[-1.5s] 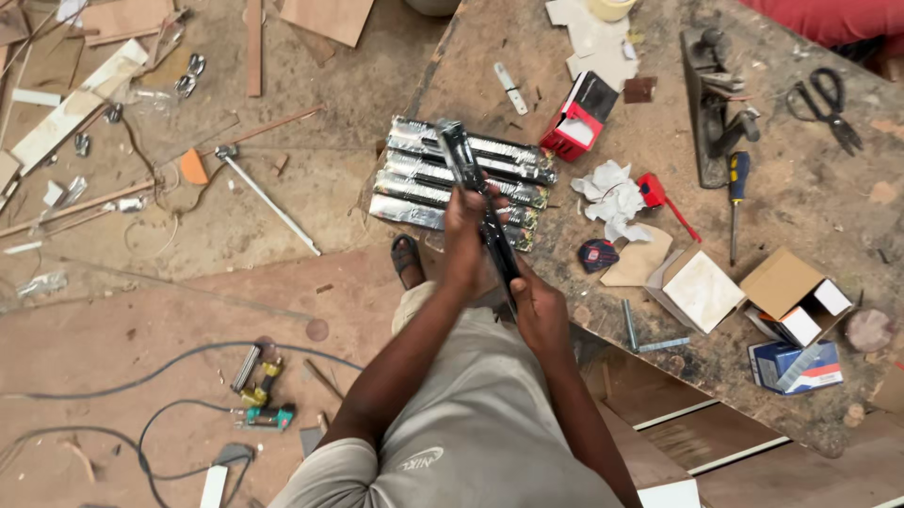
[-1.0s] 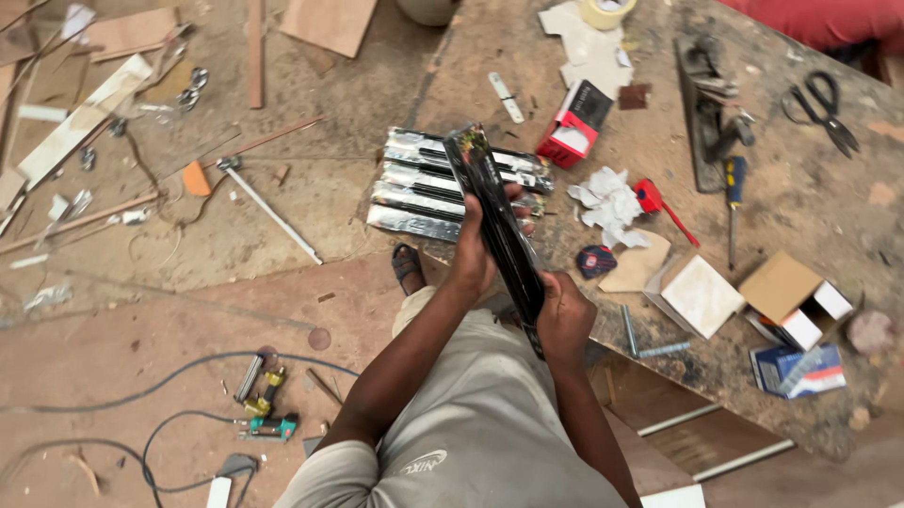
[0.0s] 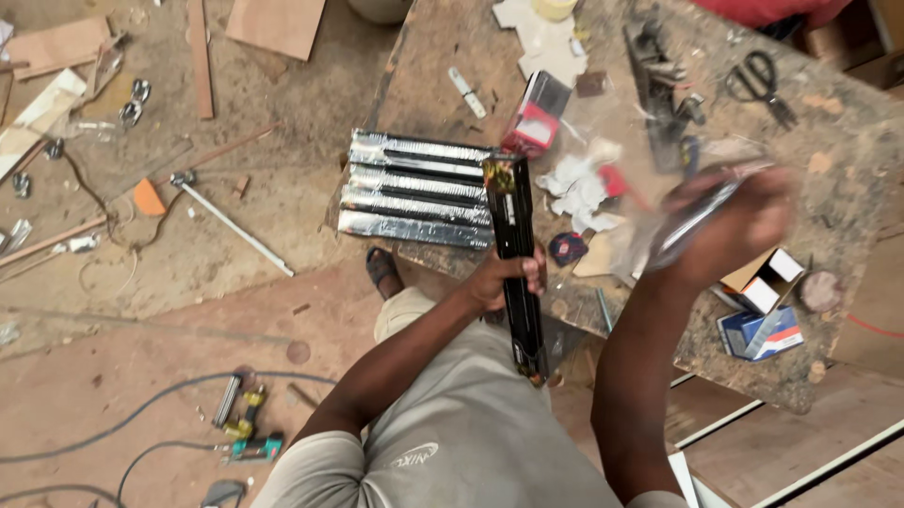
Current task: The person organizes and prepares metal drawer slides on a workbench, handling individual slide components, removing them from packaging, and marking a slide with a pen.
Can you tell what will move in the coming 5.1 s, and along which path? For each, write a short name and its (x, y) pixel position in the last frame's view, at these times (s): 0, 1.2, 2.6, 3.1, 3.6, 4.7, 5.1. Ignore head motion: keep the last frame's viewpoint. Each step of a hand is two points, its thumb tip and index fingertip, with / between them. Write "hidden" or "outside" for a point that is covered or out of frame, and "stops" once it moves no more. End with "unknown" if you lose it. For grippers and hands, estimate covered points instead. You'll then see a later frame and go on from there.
black drawer slide pair: (516, 265) (440, 237) (538, 320) (611, 275) (624, 251) (594, 216) (594, 216)
black drawer slide pair: (424, 167) (424, 167) (424, 167) (424, 167) (424, 167) (437, 195) (424, 131)
clear plastic wrapper: hidden hidden hidden hidden hidden (445, 193) (461, 135)
left hand: (530, 265)/(537, 258) (464, 218)/(465, 218) (525, 330)/(517, 311) (603, 279)/(593, 287) (481, 273)/(484, 270) (447, 196)/(457, 188) (464, 187)/(455, 160)
right hand: (772, 177)/(740, 184) (483, 322)/(491, 314) (592, 377)/(624, 337) (578, 332)/(586, 311) (590, 284)/(605, 281) (541, 359)/(546, 355) (576, 362)/(579, 362)

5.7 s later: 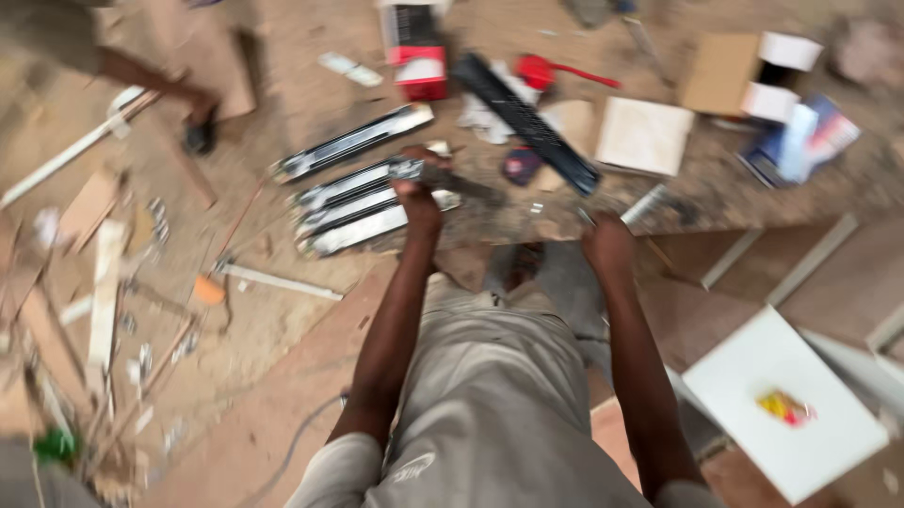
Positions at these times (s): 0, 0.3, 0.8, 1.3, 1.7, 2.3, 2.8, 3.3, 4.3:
black drawer slide pair: (441, 178) (446, 189) (408, 183) (389, 180) (380, 190) (383, 185) (391, 193) (380, 196) (396, 197)
thin metal cutter blade: (586, 217) (517, 215) (413, 201) (397, 204) (423, 212) (454, 216) (478, 226) (480, 227) (562, 201)
clear plastic wrapper: (441, 178) (454, 186) (429, 177) (412, 174) (402, 185) (399, 182) (403, 192) (391, 194) (412, 193)
left hand: (402, 187)/(426, 162) (414, 174)/(446, 162) (410, 165)/(437, 165) (385, 161)/(417, 161) (359, 162)/(390, 160) (336, 156)/(368, 156) (317, 165)/(351, 164) (301, 172)/(336, 170) (333, 178)/(368, 168)
right hand: (587, 227)/(591, 220) (517, 214)/(523, 196) (436, 186)/(440, 173) (421, 191)/(423, 176) (440, 205)/(442, 195) (465, 214)/(467, 204) (484, 226)/(486, 218) (484, 228)/(486, 218) (475, 227)/(479, 201)

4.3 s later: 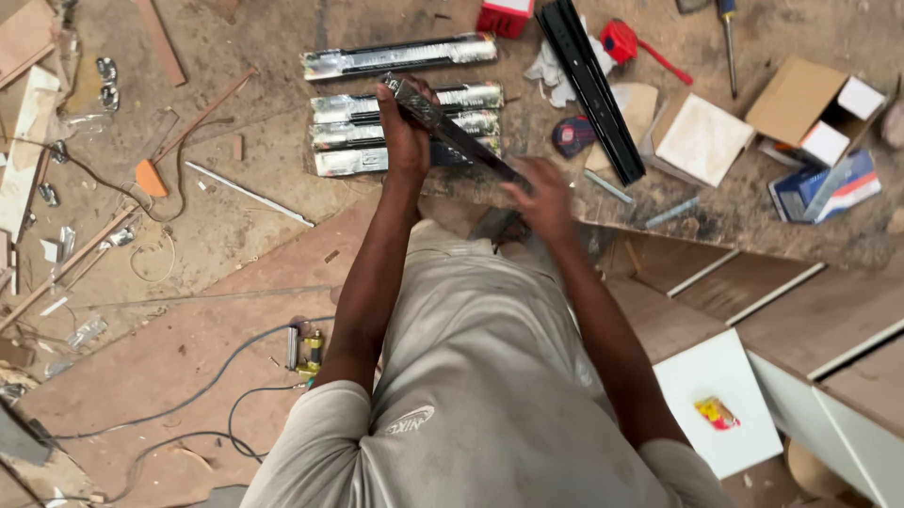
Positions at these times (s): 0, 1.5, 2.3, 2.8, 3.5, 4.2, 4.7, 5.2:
black drawer slide pair: (452, 134) (442, 132) (459, 126) (452, 129) (438, 129) (455, 112) (486, 217) (437, 180)
clear plastic wrapper: (452, 134) (442, 132) (459, 126) (452, 129) (438, 129) (464, 126) (557, 168) (748, 232)
left hand: (374, 93)/(412, 93) (371, 109)/(407, 102) (400, 87)/(436, 84) (388, 88)/(424, 92) (353, 78)/(387, 81) (401, 49)/(383, 46) (382, 127)/(393, 140) (369, 102)/(370, 111)
right hand: (505, 187)/(516, 161) (503, 178)/(510, 169) (511, 176)/(513, 172) (510, 181)/(511, 179) (509, 194)/(515, 197) (503, 183)/(502, 187) (564, 188)/(562, 187) (708, 230)/(703, 230)

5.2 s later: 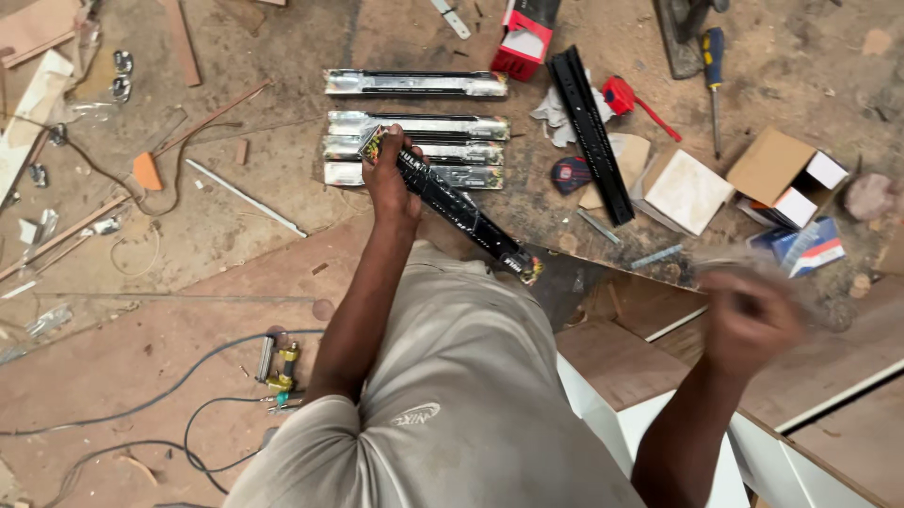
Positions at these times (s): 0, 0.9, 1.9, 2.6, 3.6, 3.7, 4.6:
black drawer slide pair: (452, 205) (481, 226) (323, 178) (611, 79) (641, 108) stops
black drawer slide pair: (415, 85) (415, 85) (415, 85) (415, 85) (354, 11) (356, 43) (491, 121)
thin metal cutter blade: (597, 226) (597, 226) (597, 226) hidden hidden hidden (535, 141)
clear plastic wrapper: hidden hidden hidden (426, 58) (361, 11) (366, 42) (495, 121)
left hand: (396, 126)/(395, 134) outside (333, 176)/(337, 193) (447, 121)/(436, 97) (399, 39)/outside (416, 52)/outside (480, 87)/(485, 100)
right hand: (710, 274)/(705, 274) (522, 290)/(538, 271) (461, 302)/(476, 247) (598, 158)/(629, 143) (575, 226)/(586, 213) (572, 219)/(581, 208) (510, 138)/(523, 116)

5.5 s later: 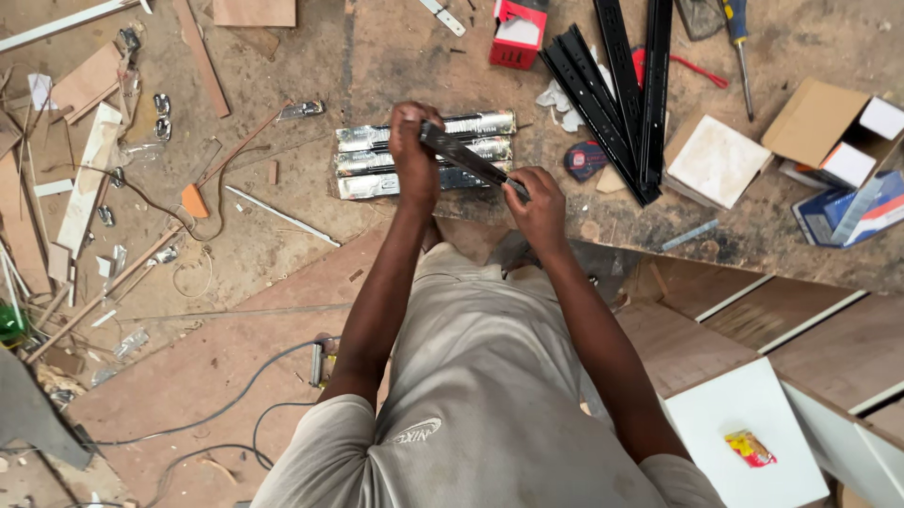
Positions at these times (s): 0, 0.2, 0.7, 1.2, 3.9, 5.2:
black drawer slide pair: (463, 155) (457, 159) (446, 152) (450, 160) (372, 121) (594, 65)
thin metal cutter blade: (517, 188) (526, 198) (570, 220) (607, 206) (607, 206) hidden
clear plastic wrapper: (463, 155) (455, 160) (443, 152) (450, 160) hidden hidden
left hand: (413, 110)/(421, 118) (389, 112)/(401, 118) (345, 101)/(361, 105) (395, 119)/(405, 125) (408, 104)/(379, 77) (402, 264)/(408, 291)
right hand: (506, 186)/(513, 175) (515, 197)/(523, 185) (546, 221)/(549, 213) (477, 188)/(488, 159) (503, 249)/(529, 175) (584, 130)/(611, 120)

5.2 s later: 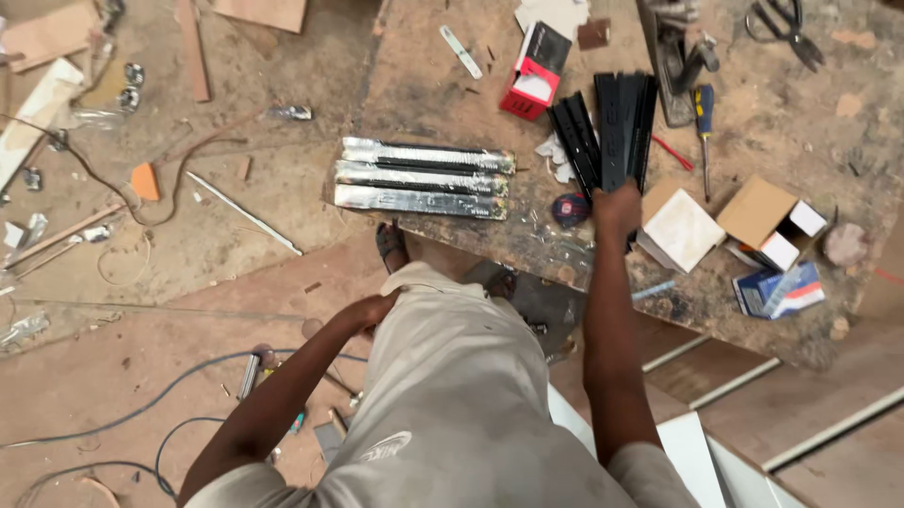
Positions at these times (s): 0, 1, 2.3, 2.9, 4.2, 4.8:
black drawer slide pair: (616, 141) (642, 168) stops
black drawer slide pair: (428, 155) (437, 178) (482, 219) (569, 205) (537, 190) (550, 227)
thin metal cutter blade: hidden hidden hidden (582, 254) (558, 212) (566, 282)
left hand: (403, 286)/(400, 313) (469, 189)/(471, 165) (493, 210)/(467, 168) (538, 164)/(545, 168) (516, 164)/(521, 170) (496, 156)/(504, 164)
right hand: (595, 194)/(619, 191) (609, 297)/(638, 291) (594, 263)/(602, 255) (574, 253)/(576, 237) (540, 211)/(553, 200) (556, 286)/(563, 277)

